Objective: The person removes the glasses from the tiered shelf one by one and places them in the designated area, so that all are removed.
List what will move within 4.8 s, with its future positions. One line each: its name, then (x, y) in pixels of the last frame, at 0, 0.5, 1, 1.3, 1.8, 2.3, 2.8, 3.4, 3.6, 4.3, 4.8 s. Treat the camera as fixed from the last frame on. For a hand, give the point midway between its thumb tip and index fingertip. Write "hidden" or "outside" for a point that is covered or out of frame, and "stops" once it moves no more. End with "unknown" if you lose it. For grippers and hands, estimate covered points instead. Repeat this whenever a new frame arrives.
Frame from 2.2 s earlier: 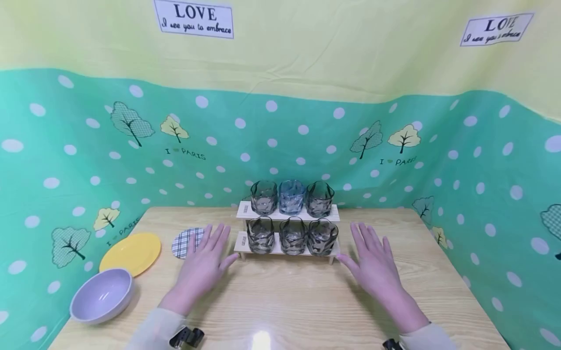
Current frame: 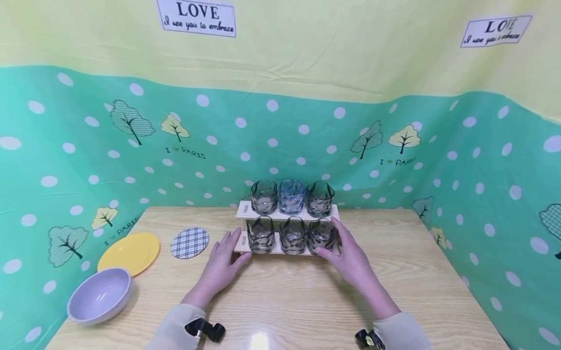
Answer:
smoky gray glass: (322, 237) (322, 237) (323, 238) (324, 238) (325, 239) (329, 237) (341, 233) (354, 227) (357, 226) stops
right hand: (323, 233) (322, 233) (323, 233) (322, 235) (324, 238) (329, 236) (340, 232) (355, 226) stops

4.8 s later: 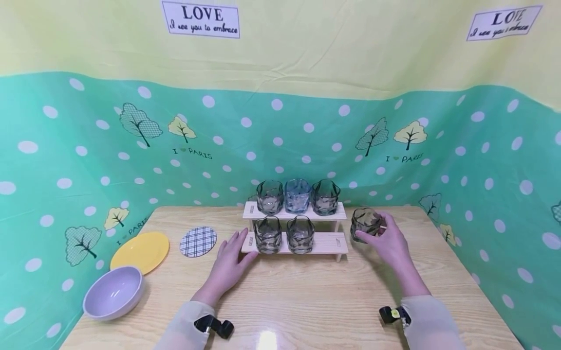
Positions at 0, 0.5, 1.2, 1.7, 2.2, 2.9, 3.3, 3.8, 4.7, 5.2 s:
right hand: (365, 223) (361, 221) (357, 220) (357, 222) (358, 225) (371, 232) (368, 231) (349, 223) (305, 226) (302, 230)

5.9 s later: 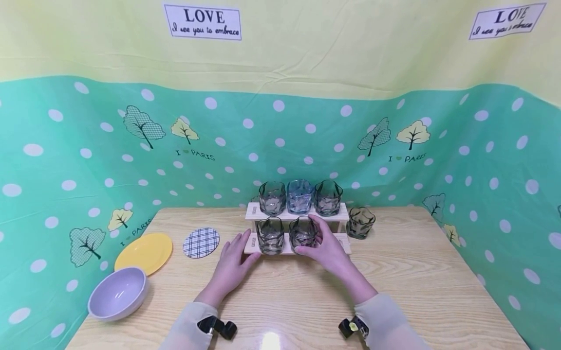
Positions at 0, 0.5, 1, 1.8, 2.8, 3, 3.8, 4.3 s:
smoky gray glass: (303, 235) (304, 235) (307, 237) (331, 236) (370, 223) (376, 222) (393, 218) (398, 216)
right hand: (300, 232) (300, 232) (302, 236) (327, 234) (366, 219) (372, 218) (394, 212) (400, 210)

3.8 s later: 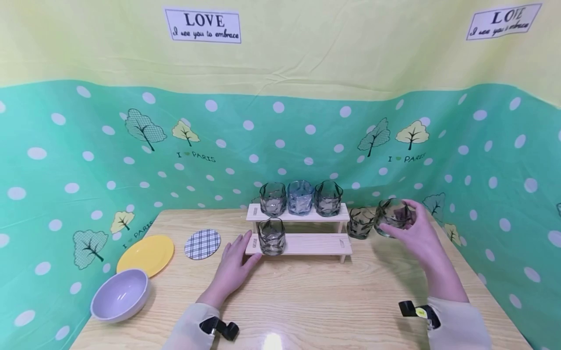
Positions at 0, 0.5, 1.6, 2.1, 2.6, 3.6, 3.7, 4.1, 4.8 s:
right hand: (394, 211) (400, 209) (398, 214) (393, 218) (391, 222) (394, 223) (394, 221) (389, 215) (348, 219)

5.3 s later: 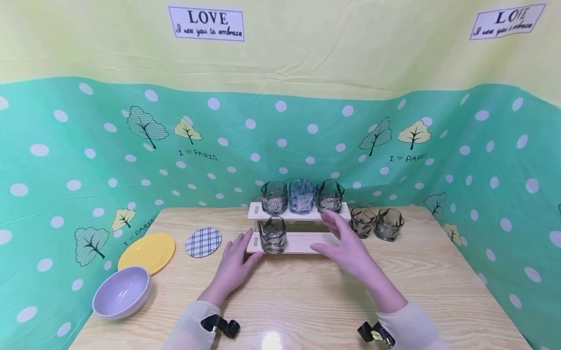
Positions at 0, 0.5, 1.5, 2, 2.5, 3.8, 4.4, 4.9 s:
smoky gray glass: (273, 235) (273, 235) (273, 235) (273, 235) (274, 235) (295, 240) (312, 240) (331, 241)
right hand: (315, 228) (292, 234) (273, 233) (270, 231) (270, 231) (292, 236) (311, 236) (331, 238)

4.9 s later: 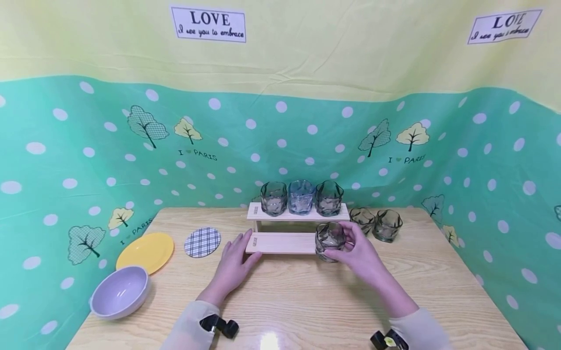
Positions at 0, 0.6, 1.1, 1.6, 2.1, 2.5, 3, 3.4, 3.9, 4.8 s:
smoky gray glass: (330, 241) (357, 241) (379, 237) (402, 232) (417, 231) (423, 230) (422, 229) (419, 228) (415, 228) (413, 229)
right hand: (330, 238) (359, 237) (383, 232) (407, 229) (423, 225) (431, 226) (430, 224) (426, 223) (421, 224) (419, 227)

